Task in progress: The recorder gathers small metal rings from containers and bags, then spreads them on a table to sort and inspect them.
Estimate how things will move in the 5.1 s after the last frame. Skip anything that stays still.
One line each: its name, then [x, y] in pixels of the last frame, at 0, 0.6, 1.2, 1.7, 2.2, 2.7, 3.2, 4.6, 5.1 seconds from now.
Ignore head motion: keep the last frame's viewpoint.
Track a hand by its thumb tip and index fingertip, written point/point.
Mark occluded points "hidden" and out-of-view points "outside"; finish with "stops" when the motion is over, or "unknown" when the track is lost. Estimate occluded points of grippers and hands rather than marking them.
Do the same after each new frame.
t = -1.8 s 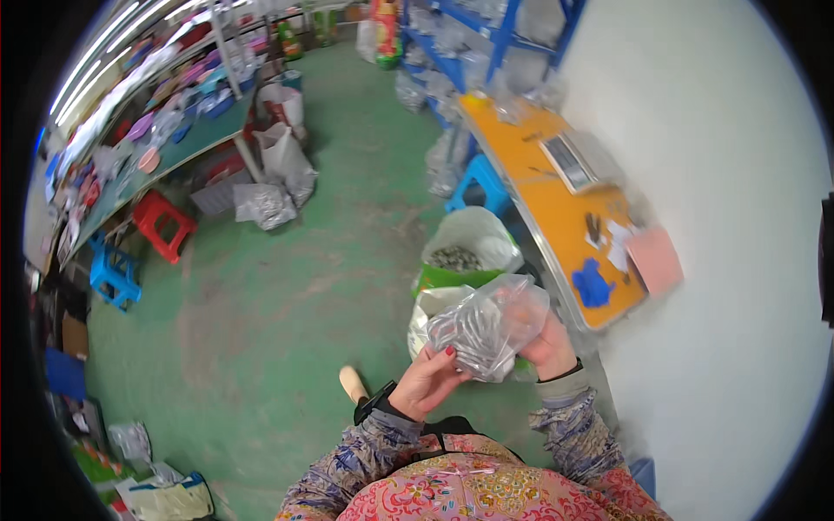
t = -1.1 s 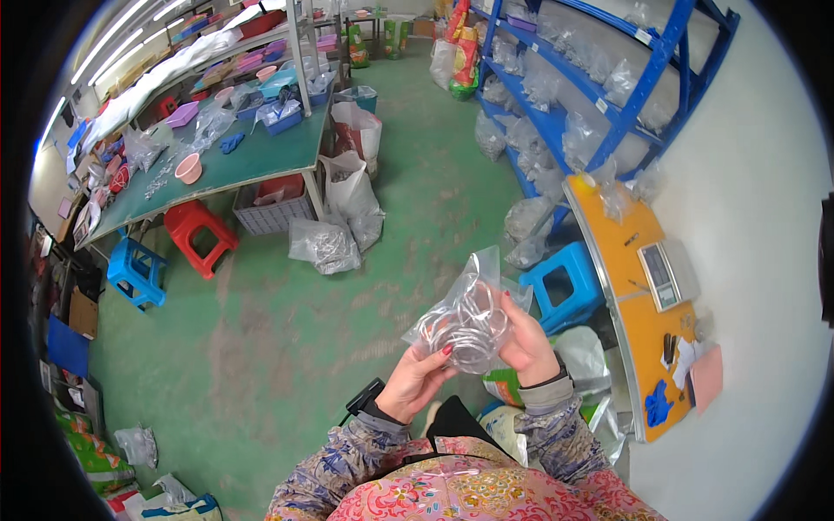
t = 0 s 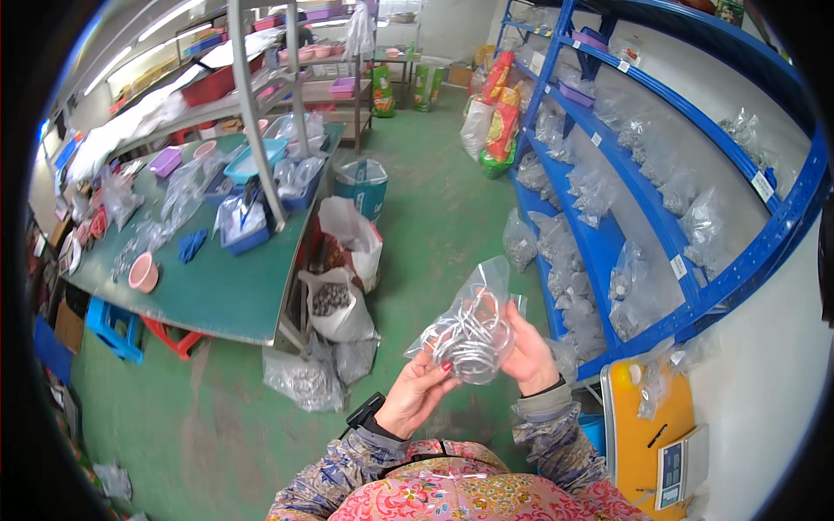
clear plastic bag of large metal rings: [467, 331] [518, 212] [524, 144] [565, 114] [588, 98] [586, 108] [586, 111] hidden hidden
left hand: [448, 366]/[450, 336] [495, 228]/[501, 220] [498, 149]/[502, 148] [462, 119]/[467, 123] [466, 113]/[468, 116] [471, 108]/[473, 110] [473, 109]/[475, 112] [416, 102]/[418, 106] [374, 111]/[373, 113]
right hand: [512, 301]/[479, 295] [543, 209]/[530, 213] [542, 137]/[529, 142] [583, 113]/[573, 114] [600, 94]/[593, 98] [596, 100]/[592, 105] [591, 110]/[589, 112] [462, 96]/[458, 97] [406, 92]/[402, 95]

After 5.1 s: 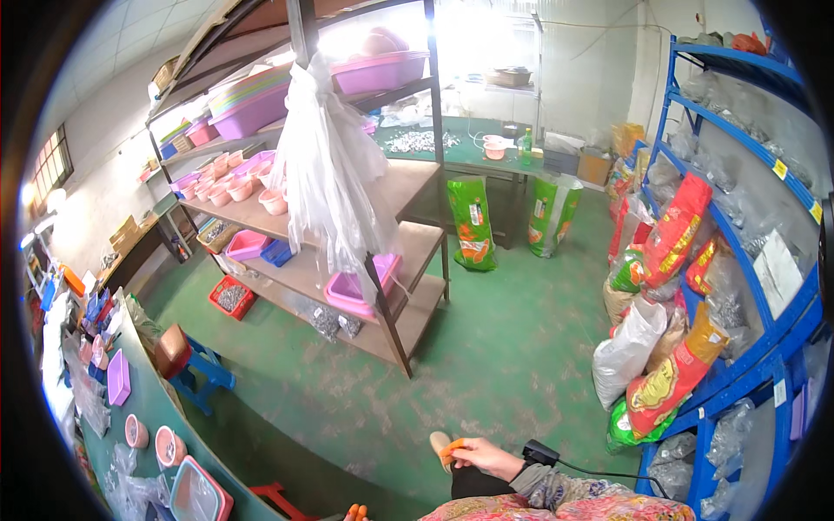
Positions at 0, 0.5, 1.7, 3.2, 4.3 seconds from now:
purple plastic basket with a white label: [119, 378] [119, 378] [119, 378] [114, 431] hidden
left hand: [349, 514]/[353, 505] [284, 440]/[288, 431] [178, 362]/[182, 360] [149, 442]/[155, 444] [140, 277]/[146, 276]
right hand: [451, 451]/[441, 453] [335, 377]/[331, 382] [213, 289]/[214, 294] [151, 324]/[153, 329] [148, 281]/[149, 284]

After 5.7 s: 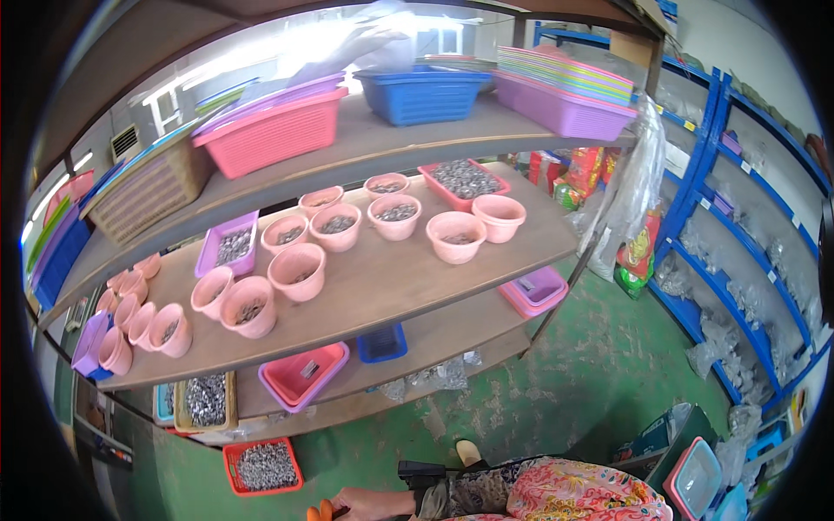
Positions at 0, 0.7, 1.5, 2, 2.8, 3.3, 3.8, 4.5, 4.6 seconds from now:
small bunch of shiny metal clasps: hidden hidden hidden [483, 252] [449, 327] [436, 335] [434, 334] [425, 345] [425, 346]
left hand: outside/[309, 508] [372, 446]/[380, 421] [372, 495]/[368, 475] [434, 368]/[430, 358] [440, 336]/[447, 332] [426, 348]/[437, 346] [429, 351]/[430, 341] [418, 359]/[430, 353] [417, 361]/[432, 355]
right hand: outside [488, 233]/[481, 232] [462, 183]/[461, 183] [494, 242]/[480, 241] [460, 317]/[446, 312] [444, 320]/[430, 321] [439, 318]/[423, 319] [429, 326]/[418, 329] [427, 326]/[418, 332]

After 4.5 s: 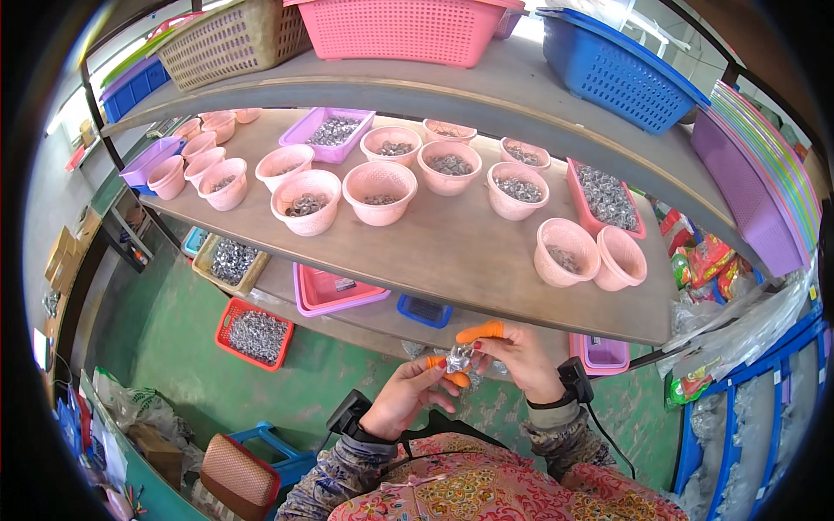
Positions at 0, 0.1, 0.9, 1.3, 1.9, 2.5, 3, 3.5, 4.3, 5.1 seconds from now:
small bunch of shiny metal clasps: [459, 357] [457, 358] [446, 368] [428, 368] [400, 379] [402, 371] [423, 362] [572, 332] hidden hidden
pink bowl of flat metal pieces: [567, 251] [567, 251] [567, 251] [567, 251] [567, 251] [567, 251] [567, 251] [567, 251] [555, 258] [444, 227]
left hand: [441, 366]/[459, 366] [438, 368]/[458, 370] [425, 364]/[452, 375] [407, 356]/[444, 374] [382, 362]/[416, 390] [382, 362]/[415, 385] [414, 366]/[432, 369] [562, 329]/[564, 345] [522, 262]/[515, 263] [405, 234]/[401, 237]
right hand: [476, 342]/[462, 337] [474, 341]/[461, 339] [465, 335]/[447, 349] [482, 336]/[462, 337] [417, 361]/[402, 357] [415, 349]/[399, 354] [510, 347]/[497, 340] [576, 339]/[574, 316] [648, 255]/[653, 255] [636, 272]/[631, 282]

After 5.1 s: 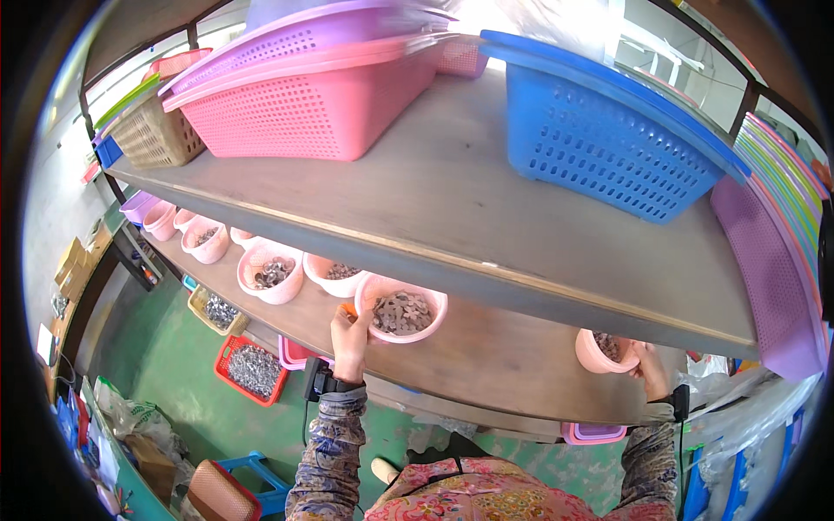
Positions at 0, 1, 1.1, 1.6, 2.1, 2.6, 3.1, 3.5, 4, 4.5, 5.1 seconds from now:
pink bowl of small metal pieces: [609, 349] [495, 329] stops
left hand: [369, 308]/[366, 310] [273, 451]/[275, 443] [289, 488]/[291, 480] outside outside outside outside outside outside outside [300, 504]/[299, 493]
right hand: [636, 343]/[630, 353] [549, 309]/[540, 309] [503, 347]/[491, 346] [338, 487]/[328, 487] outside outside outside outside outside outside [393, 439]/[387, 432]

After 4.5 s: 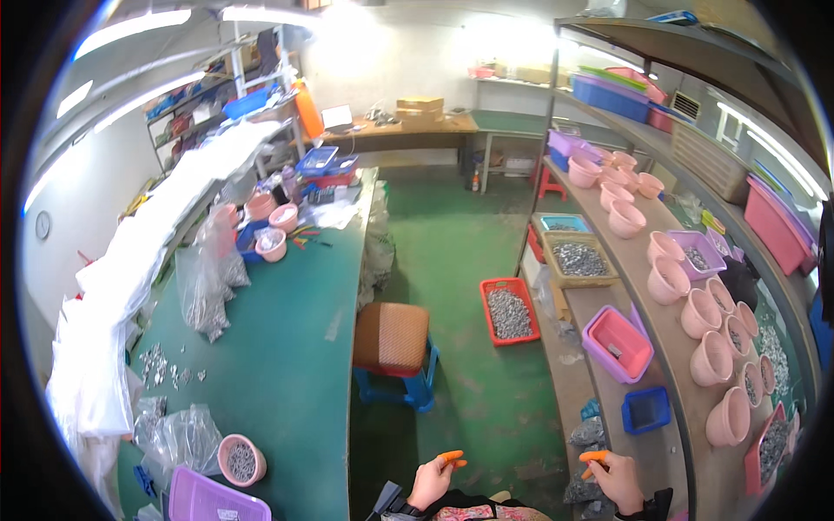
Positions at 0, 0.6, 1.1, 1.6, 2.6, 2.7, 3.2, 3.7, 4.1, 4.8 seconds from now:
left hand: [451, 464]/[457, 454] [508, 405]/[515, 399] [523, 344]/[527, 346] [522, 341]/[525, 344] [454, 277]/[452, 282] [452, 284]/[449, 288] [460, 313]/[457, 319] [440, 321]/[437, 326] [403, 317]/[404, 320] [397, 334]/[395, 334]
right hand: [592, 462]/[586, 457] [665, 412]/[663, 407] [635, 378]/[632, 375] [590, 386]/[587, 387] [573, 290]/[576, 286] [567, 286]/[570, 282] [552, 276]/[554, 272] [563, 293]/[564, 290] [562, 310]/[562, 305] [569, 304]/[573, 309]

